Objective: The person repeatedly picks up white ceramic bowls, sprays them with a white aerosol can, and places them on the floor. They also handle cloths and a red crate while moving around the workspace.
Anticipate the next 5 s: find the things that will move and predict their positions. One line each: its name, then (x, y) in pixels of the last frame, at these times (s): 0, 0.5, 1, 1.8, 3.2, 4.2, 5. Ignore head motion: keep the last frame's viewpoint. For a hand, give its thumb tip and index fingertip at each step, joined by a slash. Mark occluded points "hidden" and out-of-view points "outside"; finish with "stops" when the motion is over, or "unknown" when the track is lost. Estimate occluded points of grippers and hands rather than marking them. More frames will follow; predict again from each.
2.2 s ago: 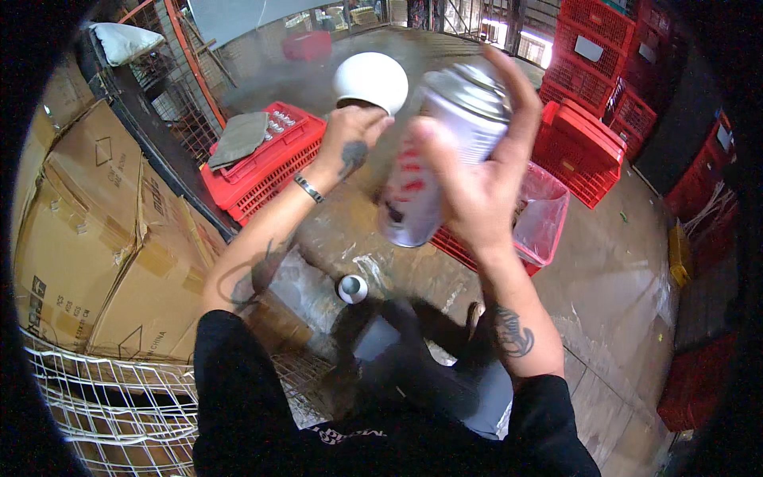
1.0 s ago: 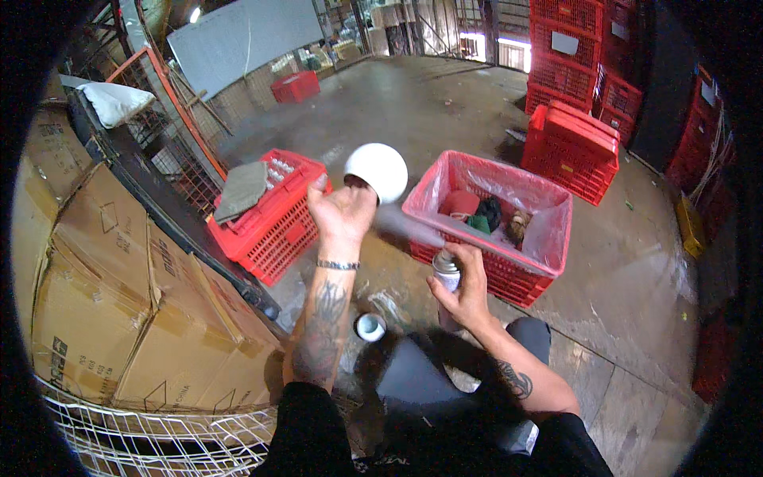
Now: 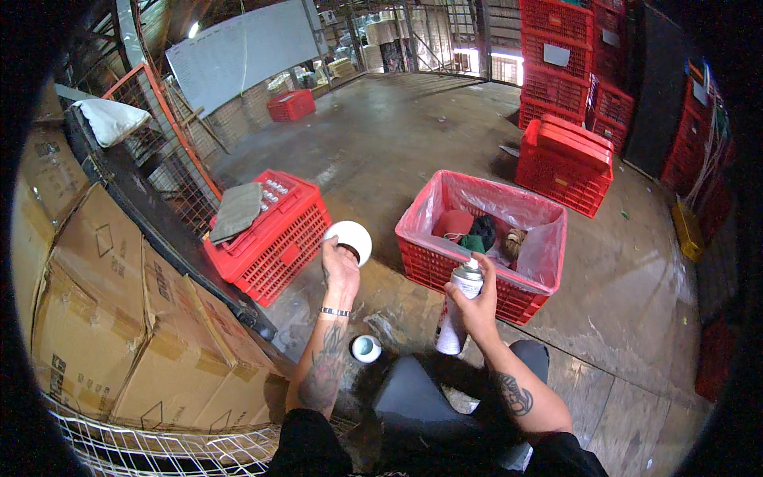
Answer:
white ceramic bowl: (348, 242) (358, 251) (354, 262) (349, 231) (332, 234) (351, 259) (379, 253)
white aerosol spray can: (459, 308) (460, 307) (462, 310) (436, 308) (467, 323) (462, 329) (447, 315)
left hand: (335, 234)/(344, 232) (339, 240)/(348, 236) (328, 256)/(346, 251) (327, 241)/(349, 219) (314, 253)/(328, 244) (352, 262)/(372, 258) (407, 287)/(391, 250)
right hand: (449, 286)/(475, 256) (454, 284)/(478, 254) (452, 287)/(475, 256) (419, 298)/(439, 257) (451, 303)/(474, 272) (452, 309)/(478, 272) (433, 302)/(454, 259)

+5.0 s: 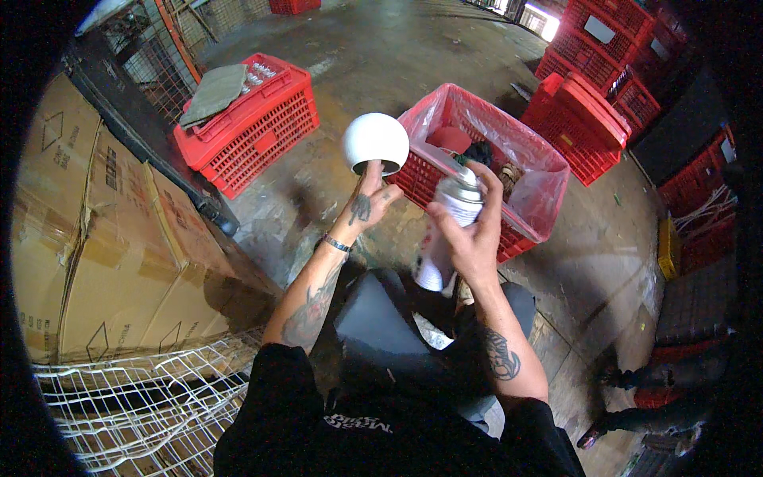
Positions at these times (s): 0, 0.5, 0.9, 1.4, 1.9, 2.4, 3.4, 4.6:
white ceramic bowl: (376, 144) (382, 153) (404, 208) (433, 217) (420, 210) (424, 7) outside outside
white aerosol spray can: (448, 233) (464, 258) (473, 261) (464, 244) (530, 231) (621, 195) outside outside
left hand: (400, 190)/(389, 144) (406, 199)/(395, 161) (420, 245)/(408, 208) (440, 255)/(438, 237) (444, 234)/(432, 224) (448, 17)/(434, 20) outside outside
right hand: (436, 212)/(470, 170) (464, 231)/(493, 201) (475, 231)/(505, 204) (455, 228)/(482, 198) (536, 206)/(550, 198) (617, 163)/(618, 161) outside outside

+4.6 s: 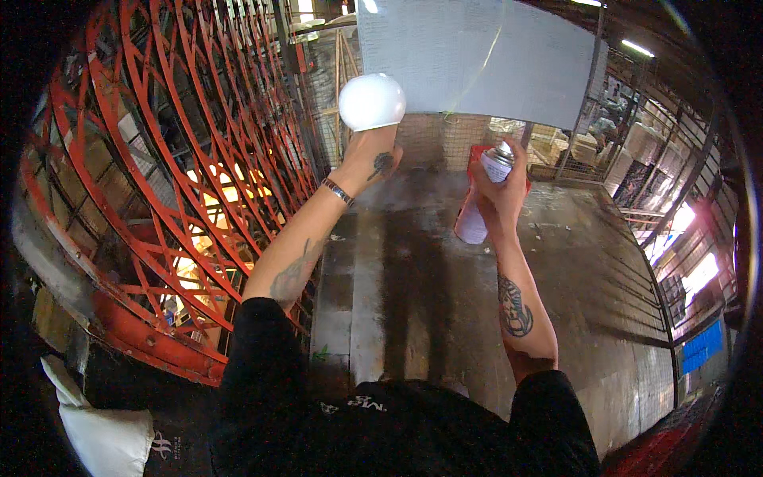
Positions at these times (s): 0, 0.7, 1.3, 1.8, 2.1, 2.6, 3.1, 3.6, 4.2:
white ceramic bowl: (372, 103) (394, 134) (413, 150) (394, 125) (375, 140) (398, 267) (437, 327) (500, 411) (537, 449)
white aerosol spray can: (484, 194) (514, 239) (483, 174) (448, 146) (483, 208) (446, 225) (440, 242) (454, 284) (474, 321)
left hand: (395, 145)/(397, 129) (406, 147)/(397, 135) (383, 146)/(400, 142) (376, 125)/(386, 118) (397, 140)/(389, 139) (388, 247)/(379, 252) (455, 332)/(424, 342) (524, 412)/(495, 427) (566, 455)/(525, 469)
right hand: (469, 165)/(495, 141) (508, 221)/(523, 206) (472, 171)/(482, 147) (437, 145)/(444, 123) (448, 182)/(450, 163) (409, 205)/(397, 191) (427, 245)/(405, 234) (444, 290)/(417, 281) (467, 335)/(436, 332)

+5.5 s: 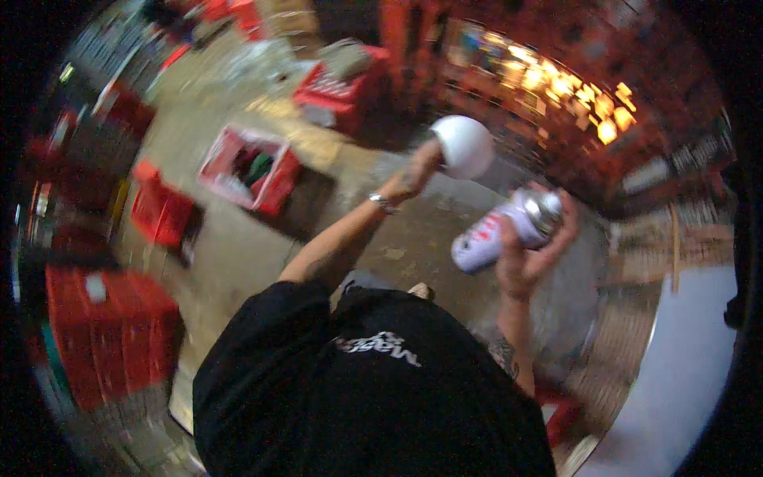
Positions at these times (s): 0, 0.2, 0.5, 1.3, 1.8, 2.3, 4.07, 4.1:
white ceramic bowl: (460, 147) (395, 170) (278, 269) (268, 171) (258, 111) (288, 81) stops
white aerosol spray can: (503, 231) (501, 270) (490, 270) (373, 99) (313, 43) (306, 71) (314, 93) (312, 93)
left hand: (427, 145)/(446, 135) (378, 169)/(391, 166) (268, 249)/(283, 257) (257, 153)/(271, 160) (266, 97)/(262, 112) (301, 79)/(294, 87) (283, 190)/(280, 199) (283, 191)/(280, 200)
right hand: (499, 220)/(552, 191) (507, 245)/(535, 229) (485, 242)/(510, 226) (366, 89)/(384, 72) (308, 44)/(317, 30) (305, 74)/(321, 66) (311, 101)/(314, 94) (309, 101)/(313, 93)

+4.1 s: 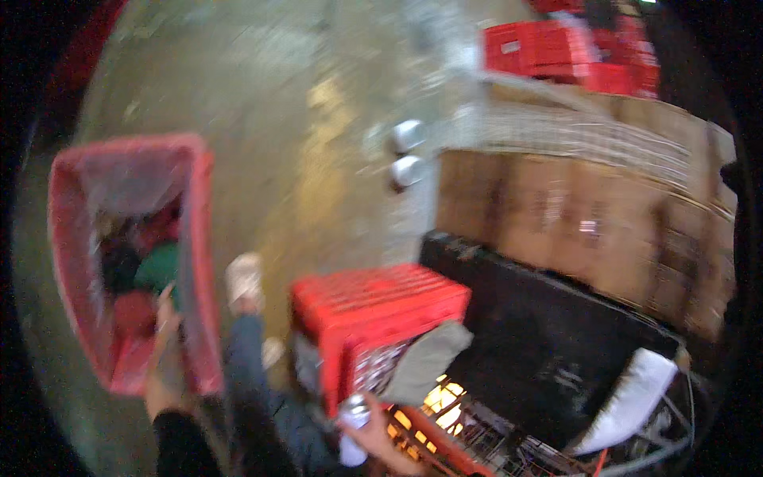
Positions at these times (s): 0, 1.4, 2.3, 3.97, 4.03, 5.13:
white aerosol spray can: (353, 429) (344, 399) (338, 418) outside outside outside
beige cloth pouch: hidden (192, 301) (188, 297) outside outside hidden
left hand: (174, 273)/(162, 265) (214, 262)/(193, 257) (205, 302)/(191, 306) outside outside unknown
right hand: (336, 418)/(357, 386) (331, 408)/(342, 379) (321, 416)/(337, 382) outside outside unknown

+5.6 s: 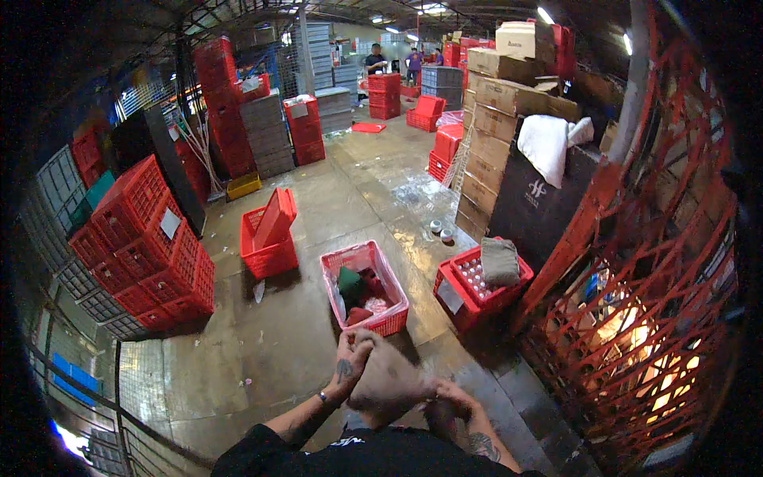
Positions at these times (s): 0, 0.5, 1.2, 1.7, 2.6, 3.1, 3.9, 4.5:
white aerosol spray can: (441, 420) (482, 433) (485, 421) (451, 348) (440, 280) (408, 266) (434, 287) (486, 438)
beige cloth pouch: (389, 382) (452, 399) (440, 395) (407, 324) (401, 267) (367, 265) hidden hidden
white ceramic bowl: hidden hidden hidden hidden hidden (335, 252) (378, 220) (460, 267)
left hand: (370, 339)/(364, 331) (427, 356)/(434, 359) (413, 400)/(410, 390) (382, 327)/(381, 307) (387, 276)/(386, 273) (315, 247)/(322, 251) (362, 218)/(370, 219) (429, 258)/(436, 260)
right hand: (432, 392)/(419, 383) (497, 410)/(476, 381) (488, 408)/(462, 387) (448, 330)/(434, 324) (431, 266)/(423, 270) (389, 255)/(386, 259) (458, 270)/(443, 271) (505, 440)/(506, 419)

